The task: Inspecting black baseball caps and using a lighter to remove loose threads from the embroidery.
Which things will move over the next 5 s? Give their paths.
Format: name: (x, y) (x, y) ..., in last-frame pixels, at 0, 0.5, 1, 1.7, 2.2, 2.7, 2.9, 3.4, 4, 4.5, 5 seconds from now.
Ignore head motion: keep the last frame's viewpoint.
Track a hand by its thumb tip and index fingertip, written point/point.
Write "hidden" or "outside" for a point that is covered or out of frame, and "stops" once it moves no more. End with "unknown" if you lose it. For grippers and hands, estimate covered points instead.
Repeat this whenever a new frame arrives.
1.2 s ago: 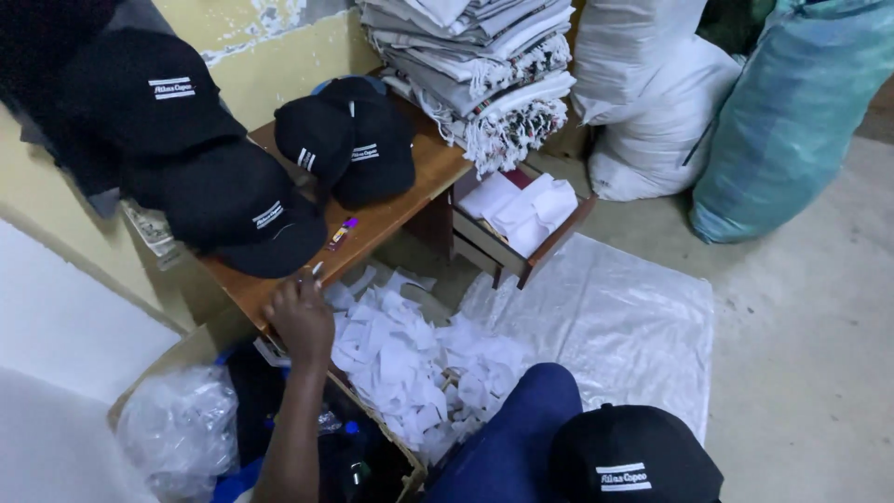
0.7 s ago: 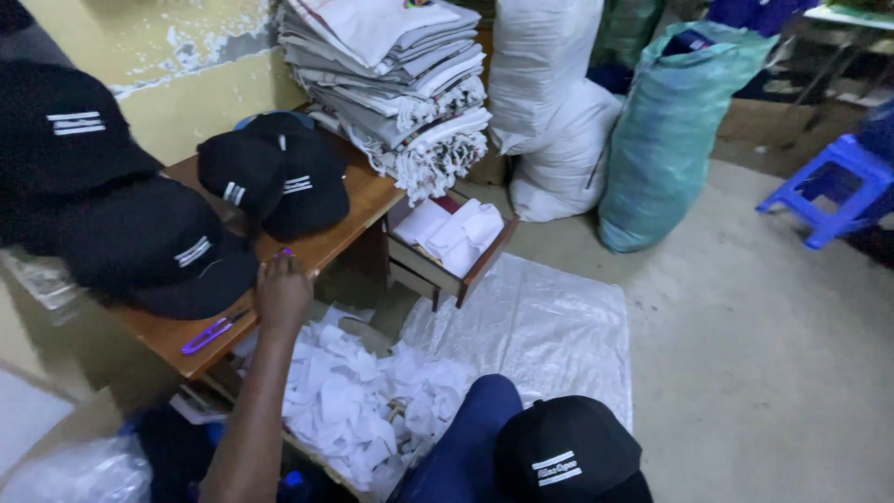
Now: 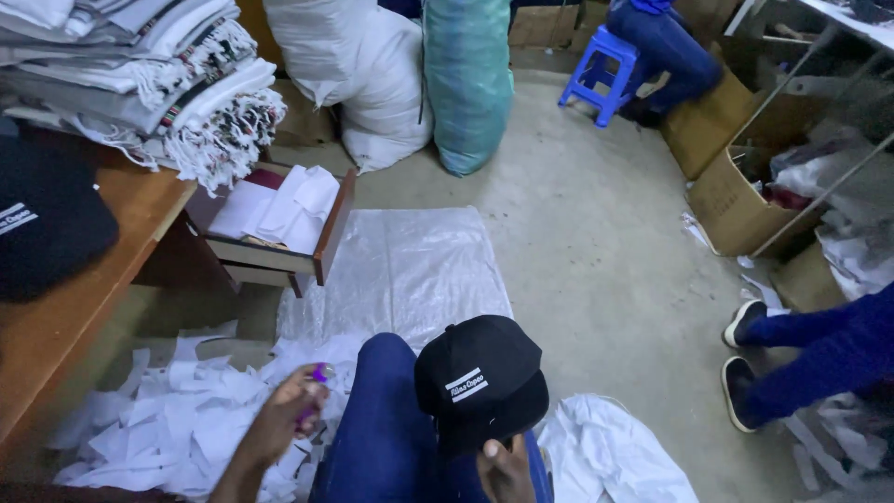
black baseball cap with white logo: (481, 380) (502, 382) (491, 392) (490, 393) (488, 391) (491, 388) (490, 388) (486, 384) (469, 388) (448, 400) (407, 389)
purple lighter: (313, 391) (424, 409) (436, 402) (438, 401) (435, 400) (431, 397) (429, 397) (430, 399) (426, 400) (354, 385) (394, 415)
left hand: (316, 387)/(331, 377) (419, 388)/(429, 427) (433, 389)/(438, 420) (435, 389)/(438, 420) (433, 392)/(439, 418) (425, 387)/(430, 415) (424, 387)/(428, 415) (427, 390)/(433, 416) (415, 395)/(429, 413) (376, 383)/(379, 369) (427, 439)/(419, 399)
right hand: (492, 432)/(497, 446) (461, 468)/(494, 428) (449, 480)/(482, 432) (438, 483)/(465, 429) (441, 484)/(466, 434) (457, 477)/(496, 429) (462, 476)/(493, 424) (451, 475)/(482, 421) (432, 485)/(450, 423) (468, 438)/(470, 409) (449, 453)/(423, 436)

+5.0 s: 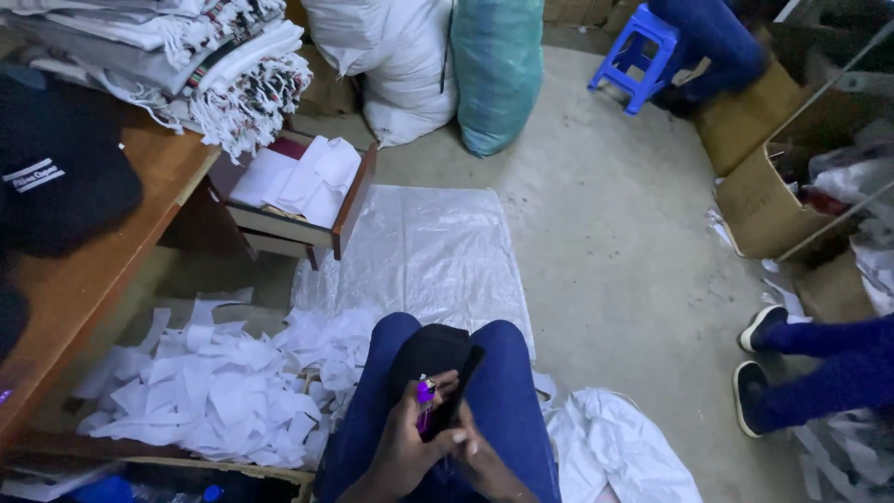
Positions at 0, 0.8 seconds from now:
black baseball cap with white logo: (436, 374) (250, 388)
purple lighter: (423, 400) (167, 368)
left hand: (452, 428)/(448, 387) (197, 394)/(185, 369)
right hand: (470, 444)/(444, 422) (452, 417)/(453, 384)

